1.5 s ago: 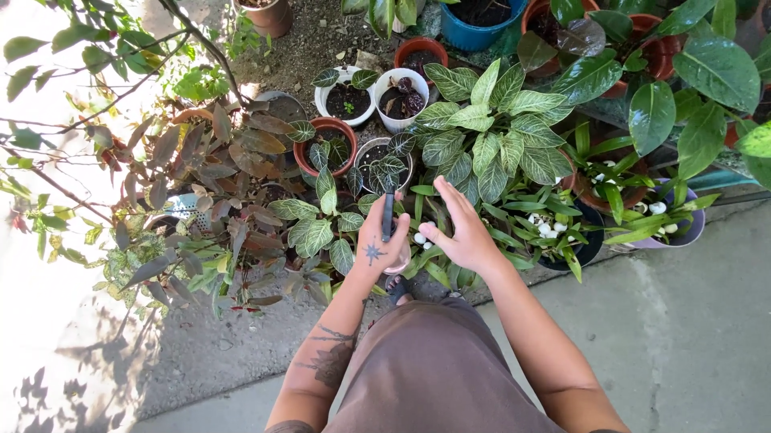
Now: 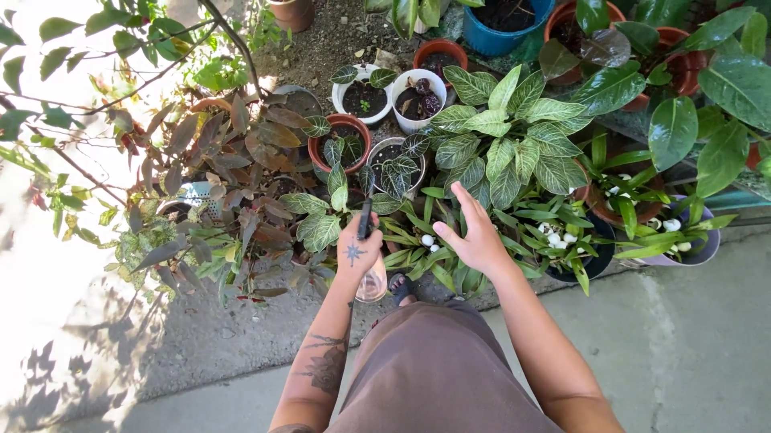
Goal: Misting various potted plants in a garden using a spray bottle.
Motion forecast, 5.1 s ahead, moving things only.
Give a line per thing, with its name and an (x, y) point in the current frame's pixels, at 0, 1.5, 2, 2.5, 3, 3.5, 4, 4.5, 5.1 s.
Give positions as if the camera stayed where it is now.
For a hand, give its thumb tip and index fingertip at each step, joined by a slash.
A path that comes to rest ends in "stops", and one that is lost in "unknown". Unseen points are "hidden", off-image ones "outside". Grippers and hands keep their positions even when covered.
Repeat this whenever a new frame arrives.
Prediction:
clear pink spray bottle with black trigger: (369, 255) (368, 259) (377, 254) (366, 226) (421, 235) (479, 249) (568, 311) outside outside
left hand: (380, 235)/(382, 223) (378, 240)/(378, 225) (388, 241)/(388, 221) (374, 207)/(371, 175) (445, 230)/(427, 196) (481, 276)/(467, 202) (532, 288)/(532, 228) (640, 386)/(658, 318) outside
right hand: (433, 225)/(451, 186) (434, 228)/(451, 187) (437, 229)/(455, 190) (427, 234)/(445, 189) (410, 262)/(432, 196) (465, 241)/(492, 202) (558, 286)/(597, 267) (674, 410)/(723, 410) outside

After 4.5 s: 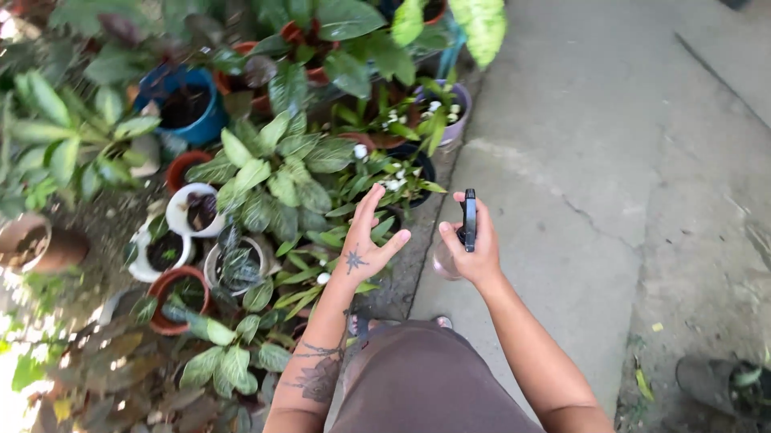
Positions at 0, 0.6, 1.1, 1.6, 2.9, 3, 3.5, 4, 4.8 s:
clear pink spray bottle with black trigger: (460, 238) (574, 294) (664, 365) (729, 373) outside outside outside outside outside
left hand: (411, 233)/(385, 188) (524, 266)/(507, 204) (636, 314)/(647, 248) (723, 309)/(758, 271) outside outside outside outside outside
right hand: (447, 222)/(461, 193) (566, 275)/(595, 255) (663, 343)/(702, 340) (738, 354)/outside outside outside outside outside outside

